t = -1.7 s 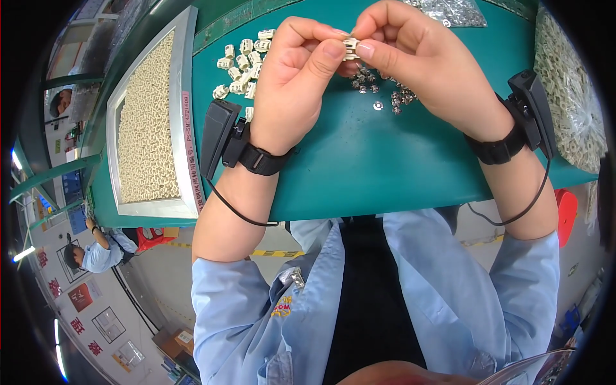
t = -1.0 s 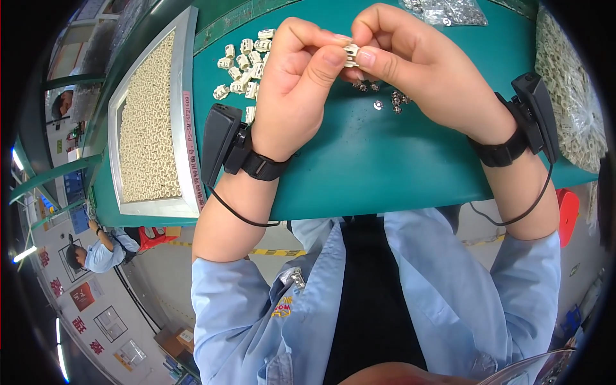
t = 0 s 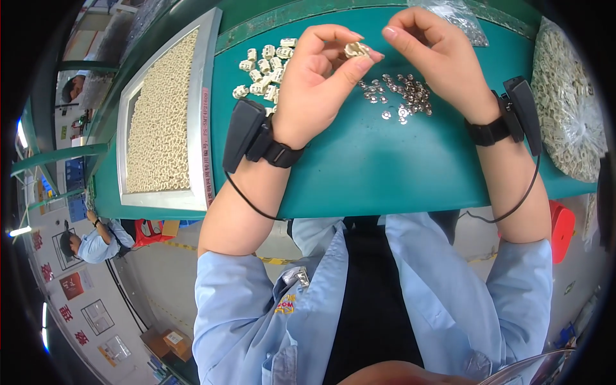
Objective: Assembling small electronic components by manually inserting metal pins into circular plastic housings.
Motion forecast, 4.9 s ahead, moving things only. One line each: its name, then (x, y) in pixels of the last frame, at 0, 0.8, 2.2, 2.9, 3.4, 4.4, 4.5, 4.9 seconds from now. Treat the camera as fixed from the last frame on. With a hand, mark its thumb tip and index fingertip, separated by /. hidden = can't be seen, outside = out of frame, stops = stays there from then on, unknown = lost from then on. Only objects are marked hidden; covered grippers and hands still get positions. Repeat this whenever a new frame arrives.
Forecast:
cream plastic housing: (355, 50) (130, 121) hidden hidden hidden hidden hidden hidden
cream plastic housing: hidden (265, 117) (265, 117) (260, 116) (334, 61) (349, 58) stops
left hand: (365, 63)/(354, 36) (134, 124)/(129, 118) (115, 154)/(116, 149) (266, 119)/(261, 99) (336, 60)/(337, 50) (342, 51)/(350, 48) (343, 52)/(351, 48) (347, 55)/(354, 50)
right hand: (389, 37)/(389, 37) (393, 30)/(394, 36) (409, 27)/(408, 31) (381, 26)/(381, 29) (380, 32)/(381, 32) (394, 82)/(389, 71) (394, 82)/(389, 72) (397, 83)/(399, 75)

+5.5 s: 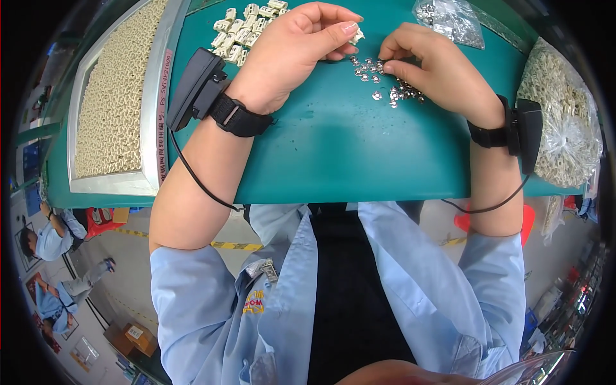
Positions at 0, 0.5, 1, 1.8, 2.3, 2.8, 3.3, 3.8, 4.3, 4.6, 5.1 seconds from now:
cream plastic housing: (356, 34) (357, 34) (360, 35) (359, 43) (353, 38) (349, 36) (350, 33) (349, 34) (346, 44) (334, 43) outside
small round metal pin: hidden (379, 67) (390, 49) hidden hidden hidden (381, 34) hidden hidden hidden hidden
right hand: (391, 69)/(394, 61) (389, 67)/(391, 60) (392, 43)/(391, 46) (381, 41)/(377, 32) (380, 38)/(377, 39) (392, 39)/(404, 40) (389, 40)/(389, 44) (385, 34)/(391, 42) (392, 47)/(402, 40) (382, 37)/(390, 32) (391, 15)/(389, 17)

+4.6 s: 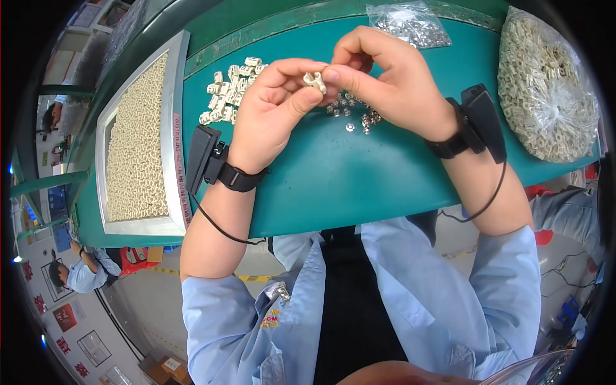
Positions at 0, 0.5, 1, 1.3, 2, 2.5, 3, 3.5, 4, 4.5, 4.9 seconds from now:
cream plastic housing: (315, 82) (231, 63) hidden hidden hidden hidden hidden hidden hidden hidden hidden
cream plastic housing: hidden (237, 145) (237, 145) (237, 145) (237, 145) (237, 140) (270, 103) (306, 69) (311, 74) (314, 77) (320, 81)
small round metal pin: hidden hidden hidden hidden hidden hidden hidden (324, 94) (330, 77) stops
left hand: (318, 90)/(323, 65) (242, 73)/(237, 59) (92, 182)/(90, 180) (107, 189)/(103, 189) (94, 187)/(94, 184) (239, 137)/(232, 122) (297, 84)/(291, 67) (316, 71)/(311, 58) (316, 81)/(316, 61) (323, 81)/(321, 57) (327, 84)/(328, 56)
right hand: (334, 76)/(342, 68) (351, 44)/(353, 46) (361, 40)/(361, 43) (369, 37)/(369, 42) (363, 37)/(364, 40) (349, 44)/(351, 46) (345, 58)/(347, 55) (334, 96)/(330, 87) (335, 79)/(334, 74) (343, 73)/(334, 68) (341, 76)/(332, 68)

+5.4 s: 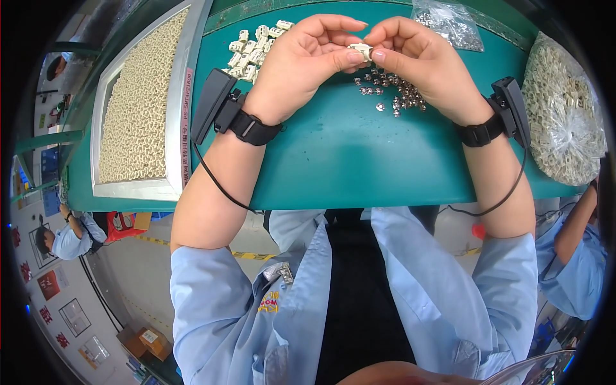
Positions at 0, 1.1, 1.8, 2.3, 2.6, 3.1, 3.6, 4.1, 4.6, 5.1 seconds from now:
cream plastic housing: (360, 53) (359, 55) (359, 53) (359, 54) (360, 57) (358, 57) (358, 54) (357, 44) (202, 43) hidden
left hand: (357, 54)/(360, 29) (361, 56)/(360, 44) (360, 58)/(361, 39) (360, 60)/(360, 41) (360, 63)/(360, 48) (358, 64)/(360, 40) (362, 65)/(365, 35) (353, 54)/(358, 31) (191, 56)/(183, 39) (91, 139)/(88, 138)
right hand: (375, 54)/(366, 43) (375, 56)/(371, 48) (376, 53)/(374, 47) (376, 54)/(372, 48) (375, 57)/(372, 49) (377, 56)/(370, 51) (374, 61)/(369, 49) (382, 47)/(381, 45) (388, 31)/(386, 33) (397, 25)/(394, 27)

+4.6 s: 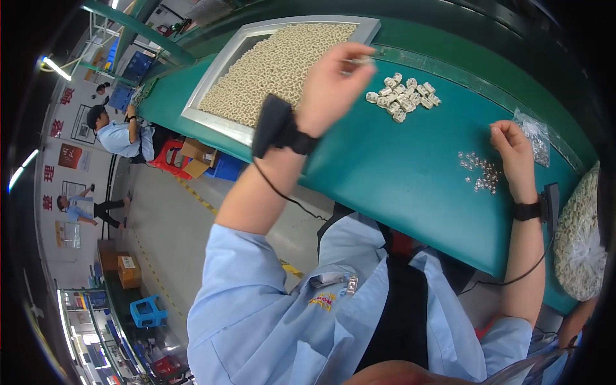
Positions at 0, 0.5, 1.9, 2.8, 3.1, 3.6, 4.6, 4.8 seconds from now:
cream plastic housing: hidden hidden hidden hidden hidden (445, 100) (461, 115) (467, 127)
left hand: (372, 70)/(370, 54) (214, 68)/(210, 66) (332, 67)/(333, 63) (407, 106)/(408, 100) (411, 106)/(412, 100) (445, 104)/(449, 95) (463, 118)/(464, 112) (468, 130)/(470, 123)
right hand: (494, 129)/(491, 130) (500, 126)/(497, 127) (497, 127)/(495, 130) (492, 126)/(489, 128) (492, 127)/(489, 128) (487, 137)/(486, 133) (484, 167)/(488, 161) (485, 167)/(488, 161)

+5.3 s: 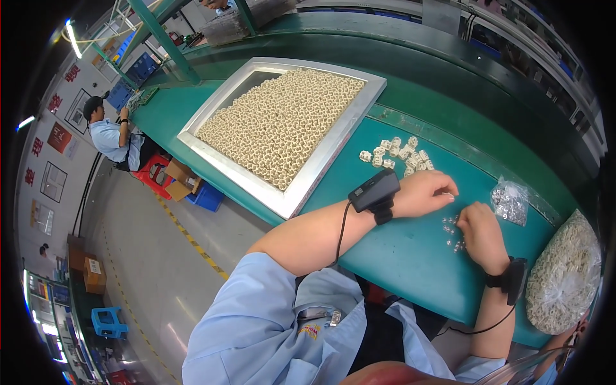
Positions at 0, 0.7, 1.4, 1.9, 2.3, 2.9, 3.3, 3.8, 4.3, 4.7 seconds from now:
cream plastic housing: (449, 196) (450, 192) (449, 196) (455, 203) (456, 207) (456, 209) (453, 210) (455, 211) (453, 207) (449, 194)
right hand: (465, 224)/(467, 222) (471, 215)/(469, 209) (470, 211)/(469, 207) (463, 213)/(464, 208) (461, 214)/(461, 209) unknown

